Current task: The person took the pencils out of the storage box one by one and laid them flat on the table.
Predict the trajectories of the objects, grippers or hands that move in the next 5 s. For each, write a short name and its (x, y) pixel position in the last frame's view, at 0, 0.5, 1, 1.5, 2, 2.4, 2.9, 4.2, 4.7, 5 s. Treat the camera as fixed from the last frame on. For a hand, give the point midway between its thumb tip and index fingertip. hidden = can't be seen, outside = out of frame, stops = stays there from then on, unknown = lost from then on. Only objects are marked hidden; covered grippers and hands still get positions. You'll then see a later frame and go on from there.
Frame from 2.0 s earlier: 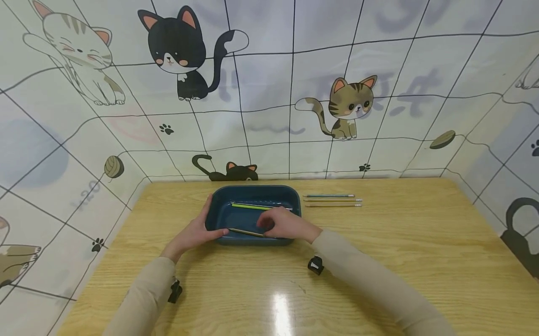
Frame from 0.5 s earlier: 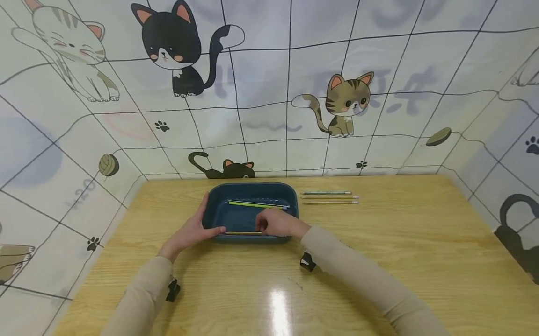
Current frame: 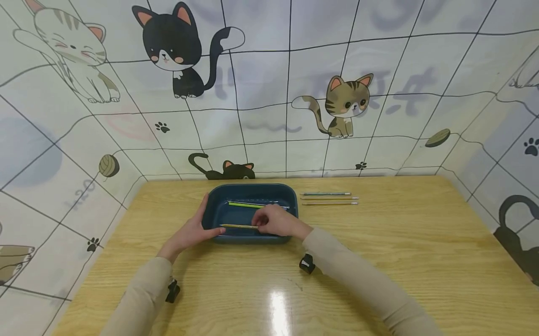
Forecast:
yellow and black pencil: (248, 227) (247, 221) (259, 212) (281, 217) (309, 212) (322, 213) (335, 214) (331, 210) stops
right hand: (259, 228) (261, 222) (274, 212) (295, 217) (323, 213) (338, 215) (349, 215) (344, 210) stops

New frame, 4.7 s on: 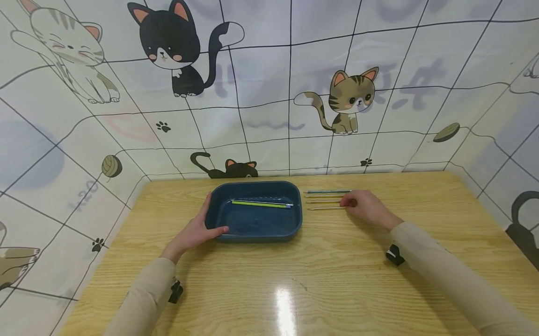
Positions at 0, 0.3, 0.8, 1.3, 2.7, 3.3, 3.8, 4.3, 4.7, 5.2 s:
dark red striped pencil: hidden hidden hidden hidden hidden hidden hidden (254, 235) (252, 216) (254, 205)
orange pencil: hidden hidden hidden hidden hidden hidden hidden hidden (248, 223) (241, 234)
right hand: (346, 208) (348, 208) (348, 205) (327, 209) (268, 221) (263, 232) (262, 235) (264, 235) (262, 220) (263, 209)

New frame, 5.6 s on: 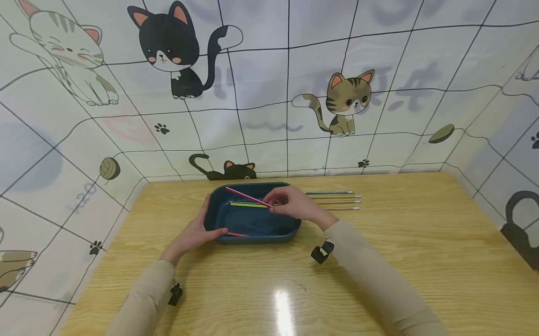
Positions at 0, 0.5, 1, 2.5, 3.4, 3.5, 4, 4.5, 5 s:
dark red striped pencil: (260, 202) (281, 203) (303, 205) (339, 216) stops
right hand: (270, 207) (291, 208) (314, 210) (352, 216) (349, 216) (349, 216) (350, 213) (336, 211) (311, 216)

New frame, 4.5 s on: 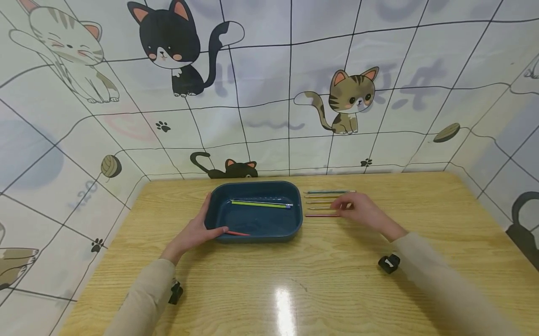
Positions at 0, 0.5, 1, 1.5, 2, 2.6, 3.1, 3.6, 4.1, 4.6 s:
orange pencil: (240, 233) (240, 233) (240, 233) (240, 233) (240, 233) (247, 235) (242, 223) (251, 207) (284, 208) (330, 191)
right hand: (338, 211) (313, 215) (286, 216) (257, 228) (254, 233) (254, 233) (255, 225) (266, 210) (298, 210) (346, 194)

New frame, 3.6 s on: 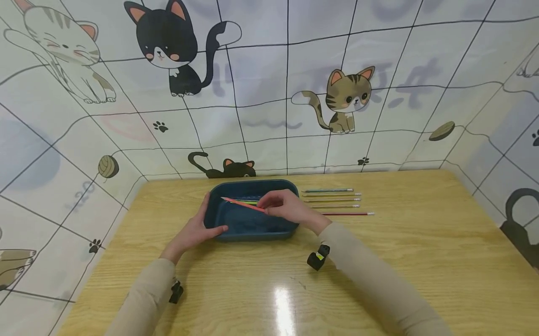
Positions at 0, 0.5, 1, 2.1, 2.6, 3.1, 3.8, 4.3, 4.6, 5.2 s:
orange pencil: (249, 206) (282, 206) (328, 189) (350, 209) (346, 219) (340, 220) stops
right hand: (265, 210) (296, 209) (343, 192) (369, 210) (360, 219) (355, 220) (353, 220) (352, 221) (353, 221) (346, 216)

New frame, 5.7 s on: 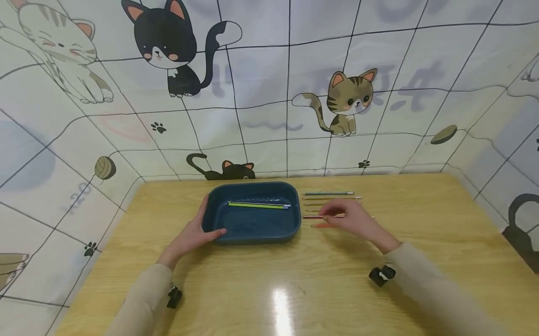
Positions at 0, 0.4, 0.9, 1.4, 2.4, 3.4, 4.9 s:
neon green pencil: (256, 206) (256, 206) (256, 206) (256, 206) (253, 216) (247, 213) (285, 211)
right hand: (326, 217) (305, 211) (277, 214) (259, 221) (263, 219) (256, 215) (301, 218)

